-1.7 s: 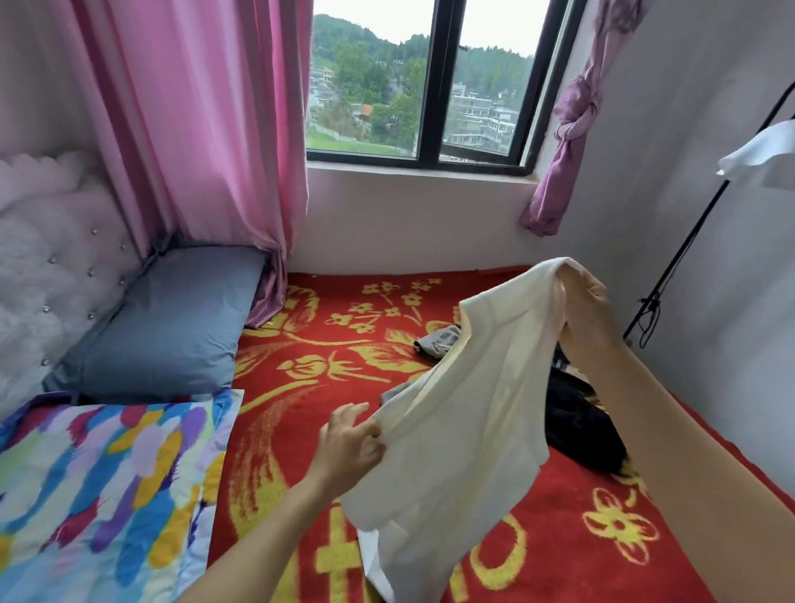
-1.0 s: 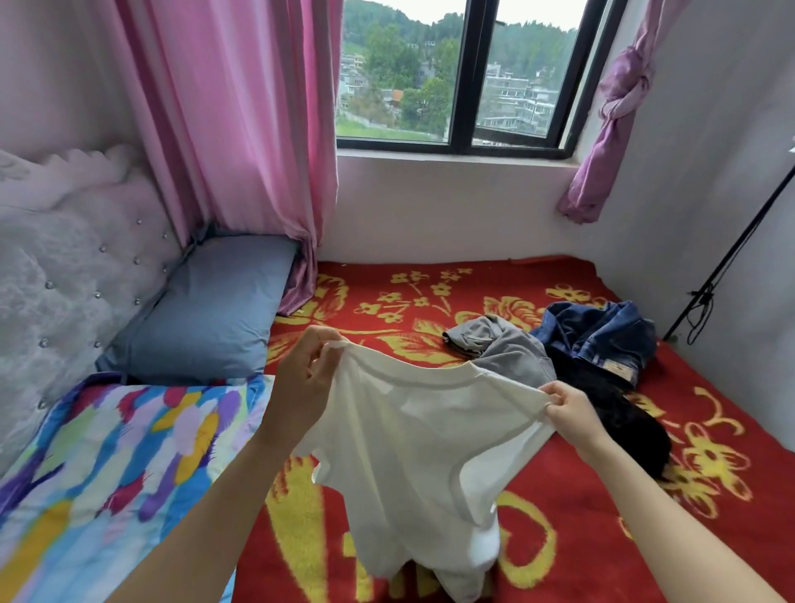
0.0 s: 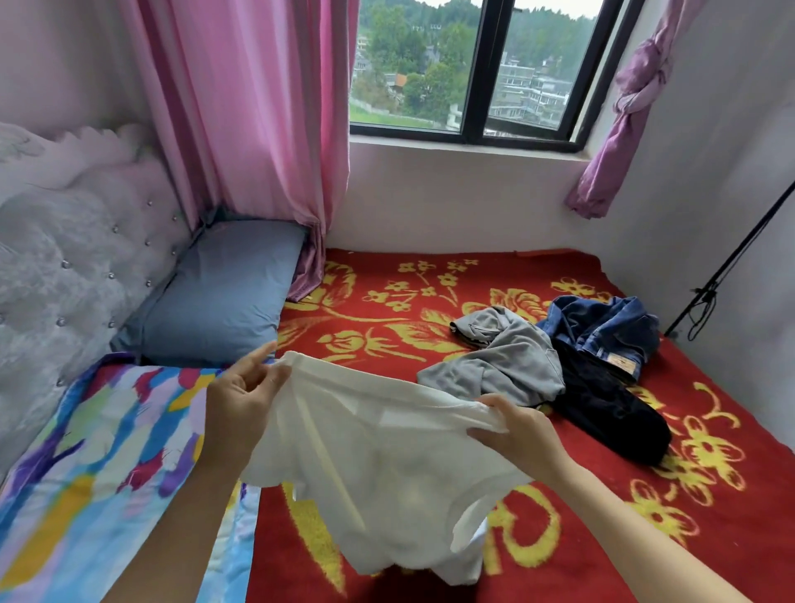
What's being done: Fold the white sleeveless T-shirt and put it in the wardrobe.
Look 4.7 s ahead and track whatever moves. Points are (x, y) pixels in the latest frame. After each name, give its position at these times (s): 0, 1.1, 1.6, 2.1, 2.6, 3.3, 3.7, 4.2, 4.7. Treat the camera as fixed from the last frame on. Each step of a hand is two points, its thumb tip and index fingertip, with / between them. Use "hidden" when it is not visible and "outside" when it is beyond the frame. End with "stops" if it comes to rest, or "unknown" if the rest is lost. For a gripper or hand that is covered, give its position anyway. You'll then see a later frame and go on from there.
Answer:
white sleeveless T-shirt: (385, 470) (427, 582) outside outside outside (456, 592) outside outside (388, 543)
left hand: (285, 360)/(279, 337) outside outside/(155, 579) outside outside outside outside outside (218, 367)/(230, 363)
right hand: (467, 427)/(477, 400) outside outside outside outside outside outside (755, 594)/outside (497, 350)/(504, 363)

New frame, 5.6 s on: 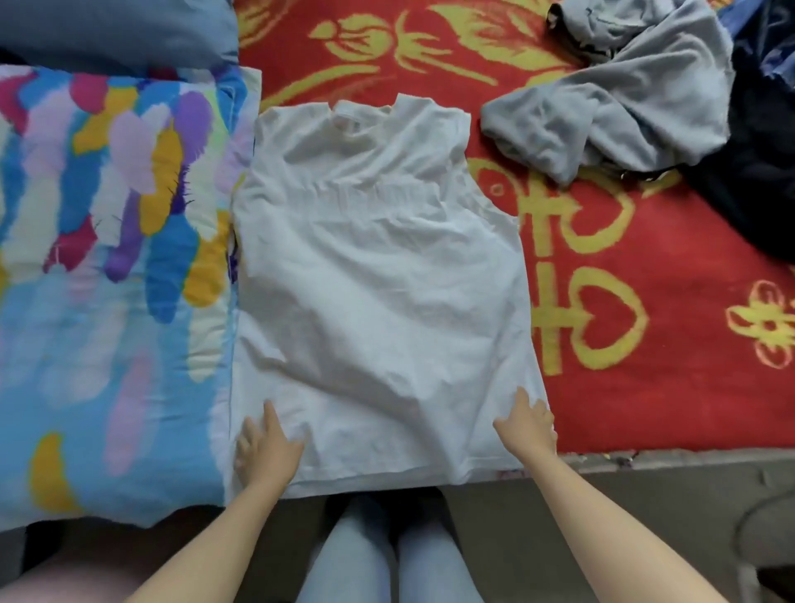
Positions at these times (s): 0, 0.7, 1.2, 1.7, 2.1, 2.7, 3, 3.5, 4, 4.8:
white sleeveless T-shirt: (383, 298) (370, 285) (376, 317) (388, 323) (388, 323) (388, 323) (388, 323) (376, 308) (386, 312) (399, 362)
left hand: (300, 429)/(263, 398) (257, 491)/(233, 493) (240, 573)/(223, 580) (276, 394)/(239, 379) (265, 267)/(246, 242) (261, 169)/(257, 157) (279, 152)/(271, 125) (270, 136)/(268, 136) (252, 133)/(252, 132) (262, 236)/(247, 240)
right hand: (501, 419)/(521, 388) (567, 449)/(558, 438) (582, 482)/(574, 461) (511, 372)/(511, 362) (450, 288)/(452, 272) (446, 165)/(443, 139) (436, 149)/(437, 108) (435, 158)/(437, 133) (487, 161)/(488, 155) (477, 213)/(484, 203)

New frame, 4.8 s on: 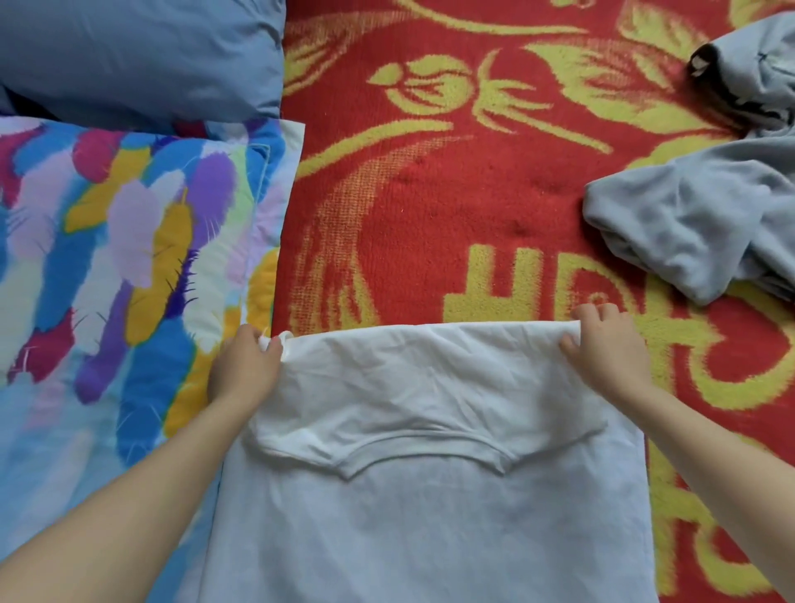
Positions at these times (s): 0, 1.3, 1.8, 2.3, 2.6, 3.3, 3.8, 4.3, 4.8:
white sleeveless T-shirt: (435, 472) (431, 469) (439, 444) (435, 507) (433, 518) (429, 522) (430, 518) (441, 476) (442, 544)
left hand: (275, 336)/(258, 334) (278, 355)/(285, 329) (288, 287)/(277, 289) (238, 423)/(226, 434) (246, 518)/(265, 471) (239, 361)/(236, 356) (302, 405)/(312, 355) (270, 331)/(253, 335) (243, 543)/(217, 563)
right hand: (571, 330)/(581, 313) (551, 350)/(551, 312) (602, 304)/(615, 311) (631, 426)/(643, 448) (640, 526)/(626, 498) (645, 403)/(632, 400) (563, 418)/(556, 360) (645, 380)/(669, 395) (685, 602)/outside

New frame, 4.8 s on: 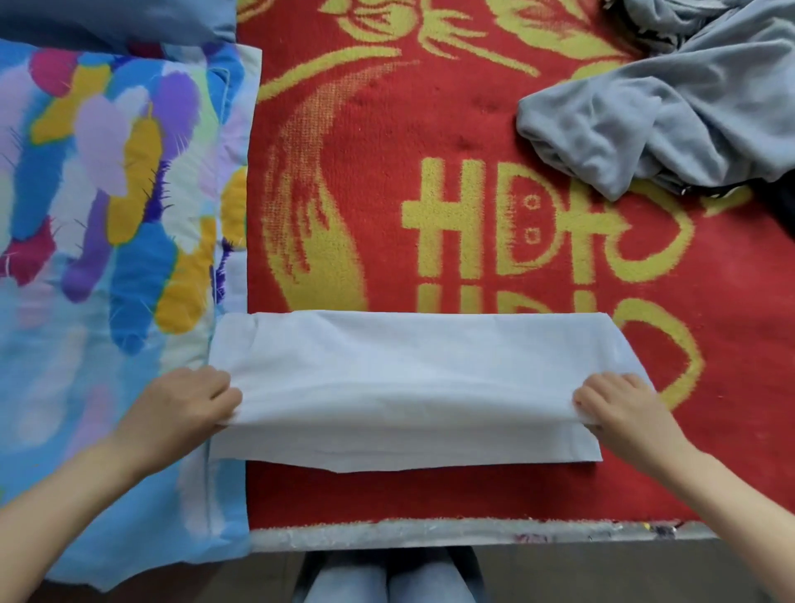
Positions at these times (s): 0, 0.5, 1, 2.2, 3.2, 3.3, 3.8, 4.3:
white sleeveless T-shirt: (410, 388) (408, 399) (408, 399) (407, 396) (421, 402) (393, 412) (380, 403) (381, 399)
left hand: (242, 386)/(221, 401) (293, 450)/(301, 409) (256, 387)/(241, 344) (338, 486)/(337, 431) (343, 498)/(326, 448) (332, 497)/(318, 459) (346, 536)/(342, 453) (326, 531)/(333, 459)
right hand: (592, 397)/(592, 404) (506, 420)/(503, 385) (607, 404)/(627, 393) (576, 451)/(576, 442) (388, 448)/(379, 428) (323, 491)/(306, 451) (413, 500)/(403, 443) (472, 471)/(431, 430)

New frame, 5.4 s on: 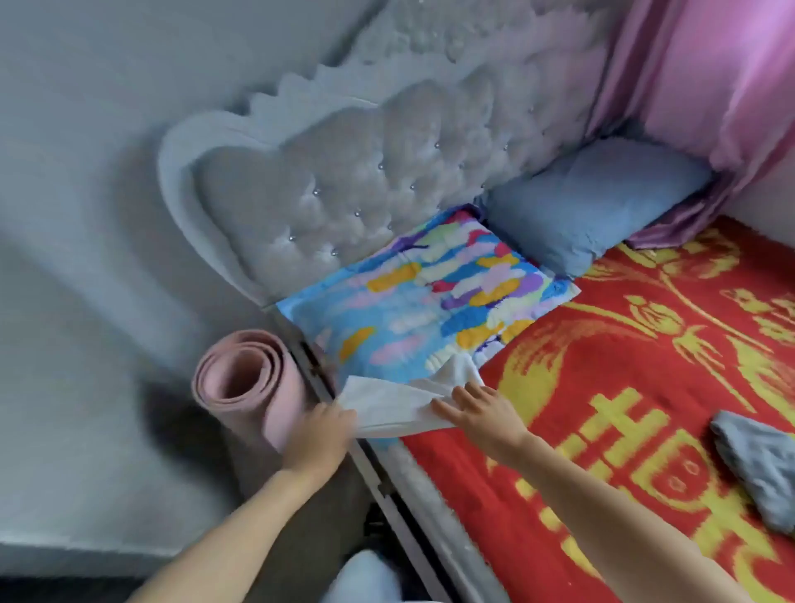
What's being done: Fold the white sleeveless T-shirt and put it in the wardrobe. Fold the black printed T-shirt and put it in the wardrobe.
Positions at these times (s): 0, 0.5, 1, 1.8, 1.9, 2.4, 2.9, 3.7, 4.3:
white sleeveless T-shirt: (400, 403) outside outside outside outside (128, 541) (141, 498) (128, 483) (128, 483)
left hand: (338, 475)/(346, 437) outside outside outside outside (107, 595)/(103, 566) (129, 539)/(121, 519) (112, 551)/(100, 527) outside
right hand: (477, 441)/(441, 411) outside outside outside outside (161, 569)/(154, 548) (166, 523)/(160, 503) (143, 528)/(144, 504) outside

